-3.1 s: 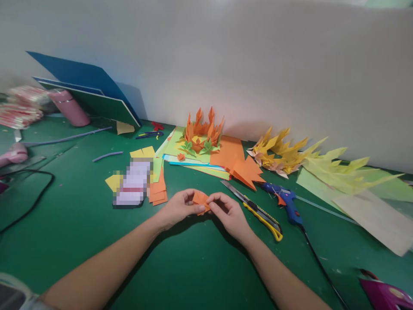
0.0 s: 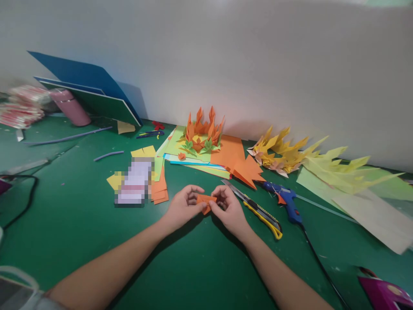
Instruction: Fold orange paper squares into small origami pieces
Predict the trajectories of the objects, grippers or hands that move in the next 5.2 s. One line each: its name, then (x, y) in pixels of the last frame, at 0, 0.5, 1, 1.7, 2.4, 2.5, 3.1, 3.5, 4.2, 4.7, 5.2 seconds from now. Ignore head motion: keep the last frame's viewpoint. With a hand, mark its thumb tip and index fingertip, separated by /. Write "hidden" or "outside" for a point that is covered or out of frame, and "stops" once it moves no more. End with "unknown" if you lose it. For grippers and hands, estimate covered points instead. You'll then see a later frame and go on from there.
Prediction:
small orange origami paper: (206, 203) (206, 205) (206, 202) (208, 199) (204, 194) (204, 194) (205, 198) (205, 200) (204, 203) (204, 203) (209, 199)
left hand: (209, 205)/(203, 193) (206, 202)/(199, 193) (207, 202)/(198, 188) (211, 203)/(199, 187) (207, 197)/(204, 193) (208, 199)/(206, 193) (208, 201)/(208, 200) (208, 202)/(207, 199) (205, 202)/(200, 200) (207, 202)/(200, 197) (209, 195)/(204, 189)

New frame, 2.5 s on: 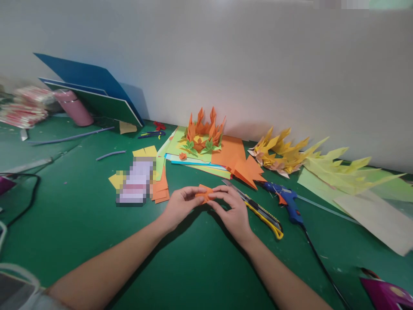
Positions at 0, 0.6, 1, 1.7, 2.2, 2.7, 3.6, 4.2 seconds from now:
small orange origami paper: (205, 194) (205, 198) (205, 199) (204, 203) (205, 202) (209, 199) (207, 199) (208, 203)
left hand: (209, 198)/(207, 192) (209, 200)/(209, 199) (209, 201)/(207, 198) (206, 201)/(201, 199) (208, 201)/(201, 196) (209, 195)/(205, 188) (204, 196)/(207, 193) (204, 197)/(207, 196)
right hand: (209, 199)/(207, 198) (211, 198)/(211, 201) (211, 199)/(212, 204) (213, 199)/(219, 199) (209, 203)/(216, 200) (216, 197)/(217, 198) (209, 203)/(204, 201) (205, 208)/(203, 202)

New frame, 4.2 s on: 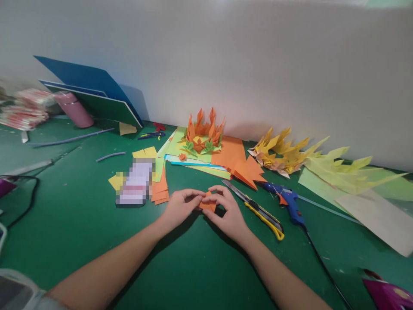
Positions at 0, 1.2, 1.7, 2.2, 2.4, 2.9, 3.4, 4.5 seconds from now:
left hand: (204, 198)/(207, 197) (210, 207)/(209, 193) (206, 201)/(206, 194) (212, 206)/(205, 199) (211, 205)/(205, 198) (211, 204)/(203, 196) (209, 202)/(200, 193) (213, 200)/(205, 207)
right hand: (205, 209)/(203, 203) (209, 199)/(209, 206) (210, 201)/(209, 195) (210, 200)/(209, 201) (210, 200)/(209, 202) (209, 200)/(208, 203) (211, 202)/(213, 190) (214, 198)/(219, 192)

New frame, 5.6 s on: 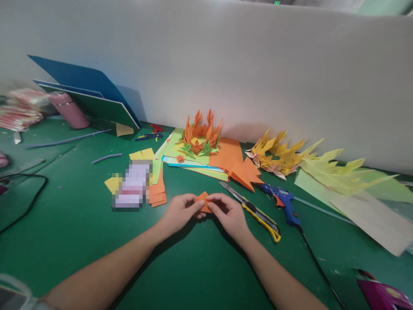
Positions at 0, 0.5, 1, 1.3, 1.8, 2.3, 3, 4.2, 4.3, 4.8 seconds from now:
left hand: (208, 202)/(204, 208) (208, 205)/(205, 211) (209, 209)/(204, 211) (207, 207)/(202, 210) (202, 203)/(198, 207) (206, 201)/(199, 207) (202, 199)/(201, 212) stops
right hand: (209, 204)/(206, 202) (209, 202)/(209, 205) (206, 205)/(207, 202) (203, 210)/(207, 196) (202, 212)/(207, 199) (205, 207)/(201, 208) (205, 206)/(203, 209) (209, 203)/(207, 207) (209, 204)/(208, 200) (207, 205)/(212, 193)

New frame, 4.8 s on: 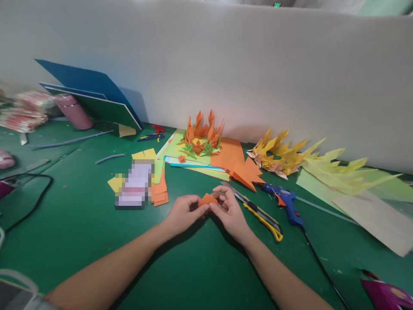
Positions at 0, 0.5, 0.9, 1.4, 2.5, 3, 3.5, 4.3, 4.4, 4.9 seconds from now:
left hand: (210, 205)/(204, 213) (206, 201)/(200, 210) (204, 197)/(204, 199) (203, 199)/(195, 194) (211, 205)/(204, 200) (204, 199)/(201, 198) (206, 203)/(202, 202) (209, 205)/(202, 198) stops
right hand: (208, 204)/(214, 192) (210, 205)/(213, 194) (210, 202)/(208, 200) (208, 207)/(209, 203) (202, 213)/(209, 201) (210, 202)/(207, 201) (210, 201)/(209, 195) (208, 203)/(210, 205) (208, 204)/(208, 205) (208, 201)/(212, 207)

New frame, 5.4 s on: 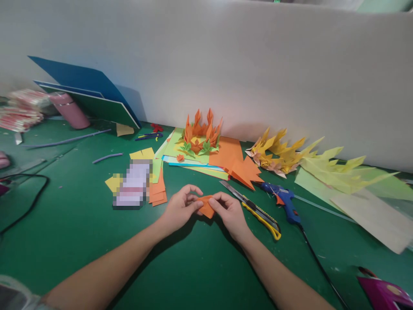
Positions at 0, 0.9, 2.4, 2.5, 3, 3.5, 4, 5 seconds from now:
small orange origami paper: (206, 207) (202, 200) (203, 204) (203, 204) (202, 200) stops
left hand: (207, 203)/(201, 196) (206, 199)/(193, 191) (205, 199)/(203, 198) (205, 199)/(203, 197) (204, 197)/(205, 194) (202, 198)/(203, 194) (203, 198)/(205, 197) (207, 206)/(207, 197)
right hand: (209, 200)/(210, 206) (204, 206)/(213, 194) (200, 212)/(194, 213) (201, 213)/(195, 215) (202, 208)/(197, 204) (204, 206)/(197, 206) (204, 206)/(199, 207) (207, 202)/(209, 208)

